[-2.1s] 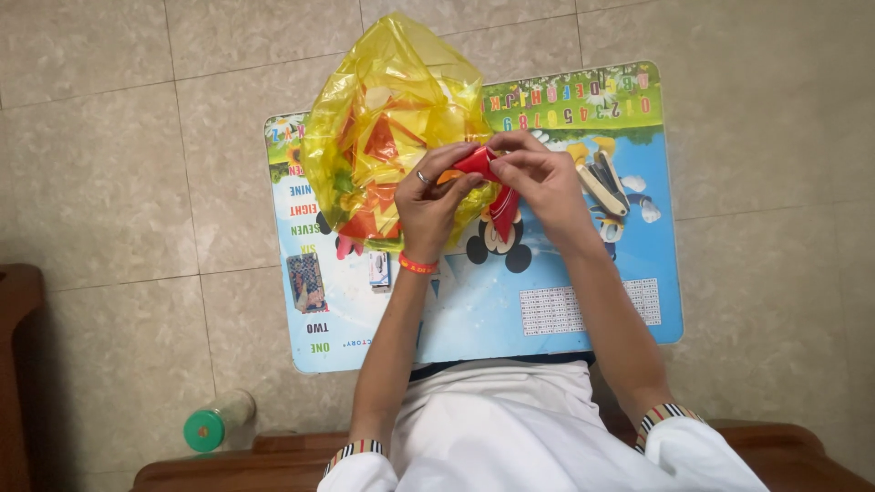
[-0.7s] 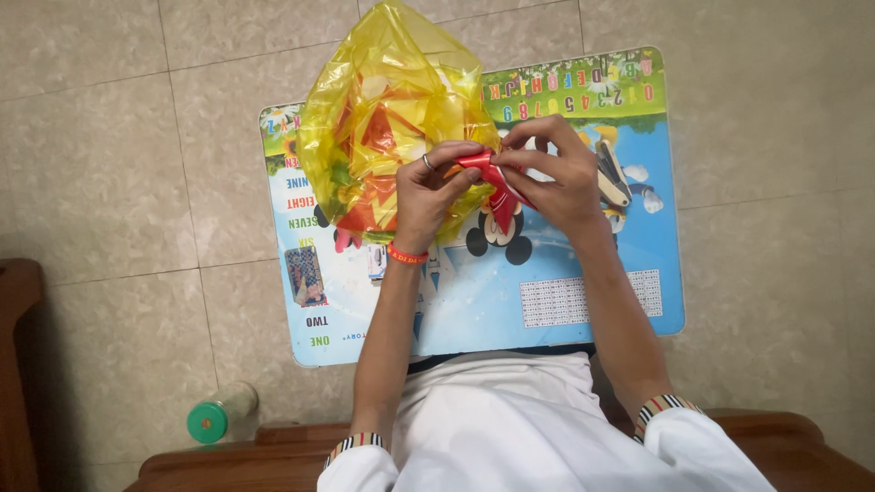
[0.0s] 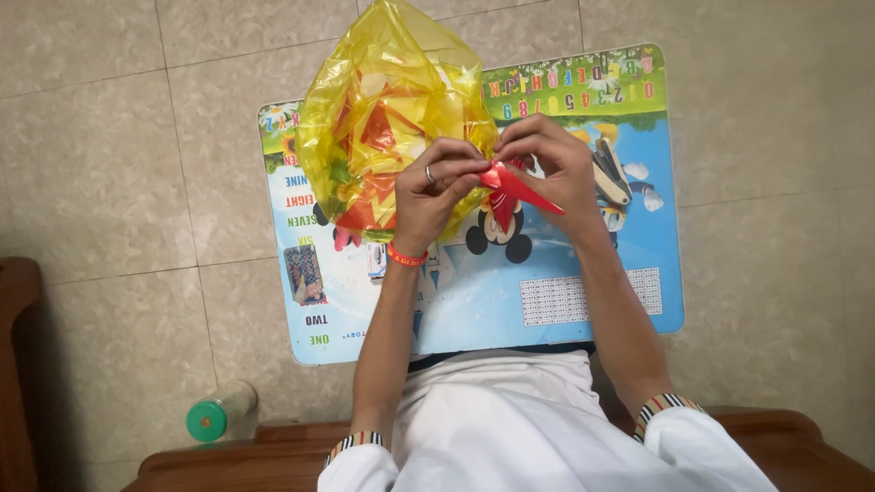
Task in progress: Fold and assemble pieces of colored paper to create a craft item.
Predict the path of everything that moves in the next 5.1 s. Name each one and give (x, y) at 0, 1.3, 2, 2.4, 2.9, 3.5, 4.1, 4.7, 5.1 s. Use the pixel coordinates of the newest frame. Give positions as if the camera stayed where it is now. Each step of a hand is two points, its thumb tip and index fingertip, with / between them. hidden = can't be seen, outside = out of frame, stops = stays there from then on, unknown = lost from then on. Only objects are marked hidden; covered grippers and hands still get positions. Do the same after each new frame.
red paper piece folded into a cone: (514, 184) (519, 186) (490, 190) (496, 194) (511, 208) (500, 204) (487, 190) (507, 194) (497, 164)
left hand: (478, 179)/(483, 164) (479, 187)/(479, 175) (453, 166)/(465, 153) (458, 177)/(468, 162) (475, 199)/(484, 190) (476, 189)/(480, 167) (468, 174)/(481, 160) (483, 174)/(488, 155) (467, 150)/(472, 132)
right hand: (498, 169)/(500, 155) (500, 179)/(501, 164) (493, 183)/(495, 168) (491, 187)/(496, 172) (497, 201)/(505, 181) (501, 189)/(503, 175) (496, 187)/(500, 178) (506, 178)/(511, 163) (545, 179)/(553, 140)

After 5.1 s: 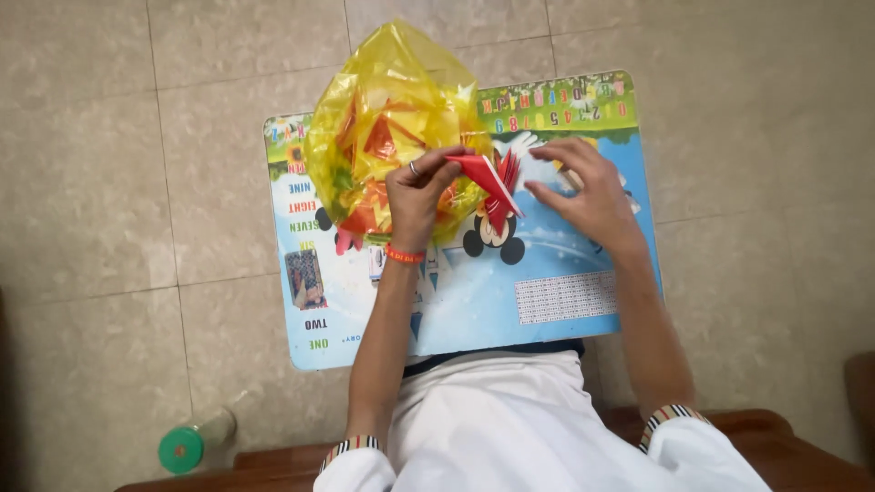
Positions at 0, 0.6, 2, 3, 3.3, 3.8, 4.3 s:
red paper piece folded into a cone: (484, 176) (482, 172) (499, 173) (501, 176) stops
cream and metal stapler: (573, 179) (573, 171) (525, 192) stops
left hand: (456, 163)/(460, 147) (454, 160)/(458, 142) (487, 177)/(487, 156) (489, 180)/(490, 160) (498, 187)/(500, 158) (497, 186)/(496, 152) (502, 198)/(502, 161)
right hand: (528, 190)/(534, 154) (563, 171)/(577, 143) (508, 207)/(506, 174) (509, 202)/(509, 180) stops

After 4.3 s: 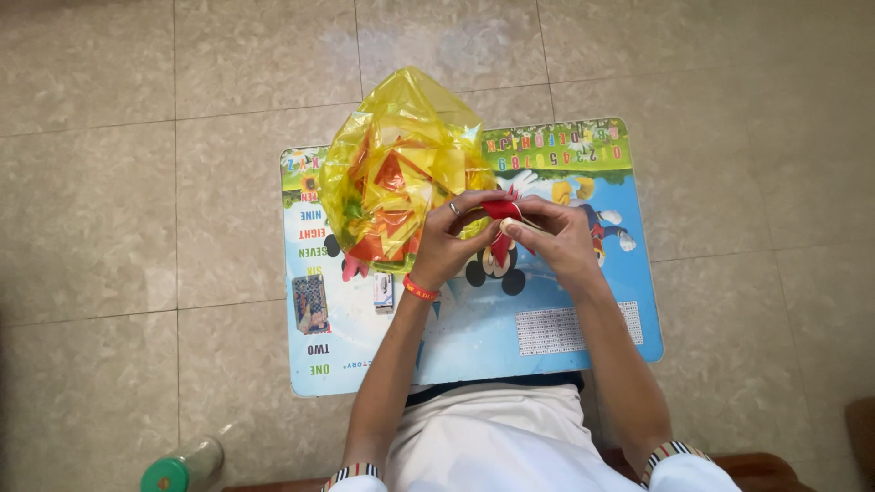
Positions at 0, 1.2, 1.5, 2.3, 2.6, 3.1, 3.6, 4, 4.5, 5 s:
red paper piece folded into a cone: (502, 210) (486, 211) (479, 212) (448, 187) (464, 186) (486, 185) (485, 194) (480, 194) (491, 206) (547, 183)
cream and metal stapler: (526, 224) (514, 233) (509, 235) (548, 216) (537, 213) stops
stack of folded red paper cones: (500, 247) (500, 247) (500, 247) (500, 247) (500, 247) (500, 247) (500, 247) (500, 247) (500, 247) (484, 193)
left hand: (500, 228)/(501, 193) (486, 223)/(491, 198) (485, 222)/(488, 203) (428, 178)/(433, 154) (449, 185)/(437, 153) (460, 188)/(449, 153) (469, 195)/(467, 169) (471, 204)/(467, 182) (480, 210)/(480, 194) (492, 236)/(469, 202)
right hand: (509, 228)/(503, 210) (497, 245)/(503, 211) (496, 248)/(495, 215) (530, 223)/(543, 208) (518, 213)/(528, 185) (497, 191)/(481, 184) (503, 192)/(485, 207) (504, 191)/(490, 185) (505, 218)/(500, 209) (559, 198)/(560, 190)

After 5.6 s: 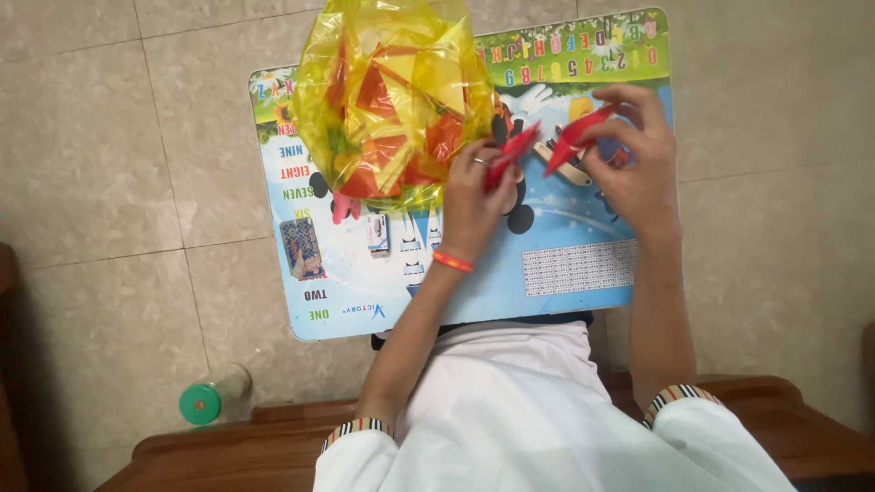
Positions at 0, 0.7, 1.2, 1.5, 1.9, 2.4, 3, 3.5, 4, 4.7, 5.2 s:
red paper piece folded into a cone: (576, 137) (518, 147) (556, 118) (534, 122) (552, 122) (551, 147) hidden hidden hidden hidden hidden
stack of folded red paper cones: (509, 156) (489, 132) (486, 142) (523, 170) (530, 164) (539, 177) (540, 191) (519, 190) (512, 180) (517, 180) (525, 178)
left hand: (509, 169)/(498, 154) (478, 151)/(481, 137) (492, 159)/(478, 131) (515, 176)/(504, 140) (508, 169)/(495, 136) (513, 179)/(515, 142) (518, 184)/(524, 159) (504, 167)/(503, 152) (498, 163)/(494, 144) (502, 167)/(500, 140) (502, 162)/(502, 135)
right hand: (584, 148)/(583, 133) (524, 169)/(521, 152) (566, 129)/(564, 107) (522, 156)/(533, 122) (535, 148)/(545, 129) (526, 173)/(523, 159) (531, 159)/(514, 190) (554, 147)/(527, 165) (578, 139)/(561, 128) (567, 135)/(541, 132) (572, 136)/(545, 129)

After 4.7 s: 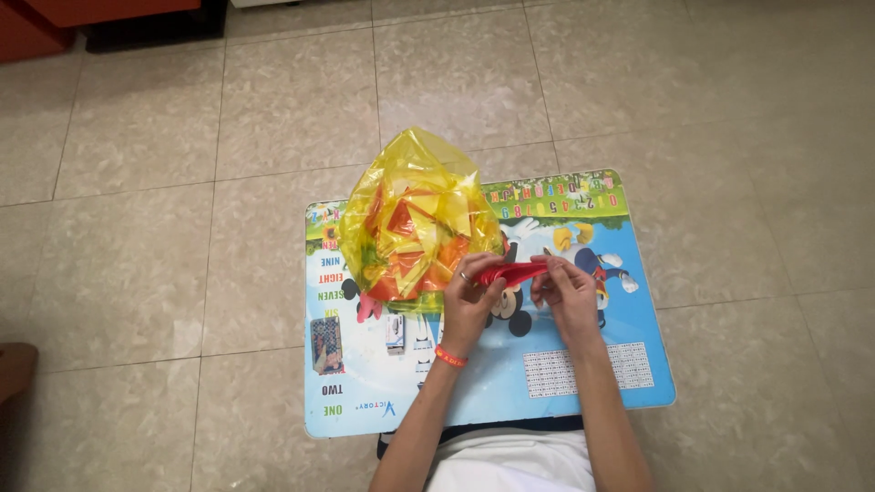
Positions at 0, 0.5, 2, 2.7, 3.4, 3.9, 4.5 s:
left hand: (503, 280)/(501, 260) (503, 278)/(502, 258) (493, 274)/(476, 243) (503, 283)/(496, 245) (503, 284)/(506, 267) (497, 280)/(496, 260) (435, 256)/(420, 230)
right hand: (554, 261)/(533, 260) (557, 260)/(536, 256) (511, 290)/(514, 272) (518, 289)/(523, 265) (522, 282)/(520, 255) (513, 260)/(509, 242) (526, 254)/(518, 242)

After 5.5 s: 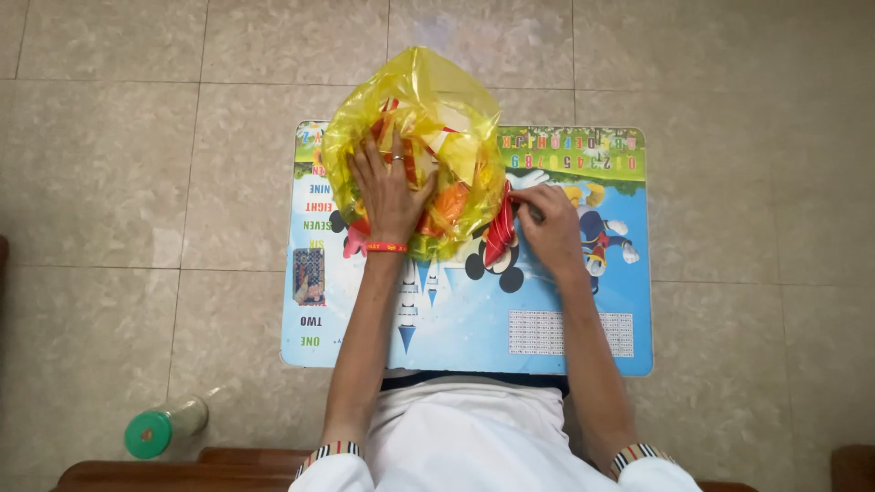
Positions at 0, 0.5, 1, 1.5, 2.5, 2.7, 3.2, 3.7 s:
red paper piece with white back: hidden (428, 121) (432, 124) (443, 130) (474, 136) (479, 132) (475, 135) (460, 159)
left hand: (435, 174)/(393, 126) (377, 164)/(360, 127) (364, 169)/(337, 118) (364, 169)/(343, 118) (449, 192)/(446, 182) (443, 190)/(441, 177) (439, 182)/(435, 175) (432, 177)/(426, 171)
right hand: (520, 204)/(513, 193) (437, 174)/(423, 147) (436, 163)/(443, 130) (441, 151)/(450, 120) (471, 142)/(469, 118) (479, 135)/(484, 100) (490, 121)/(492, 99) (481, 130)/(477, 110)

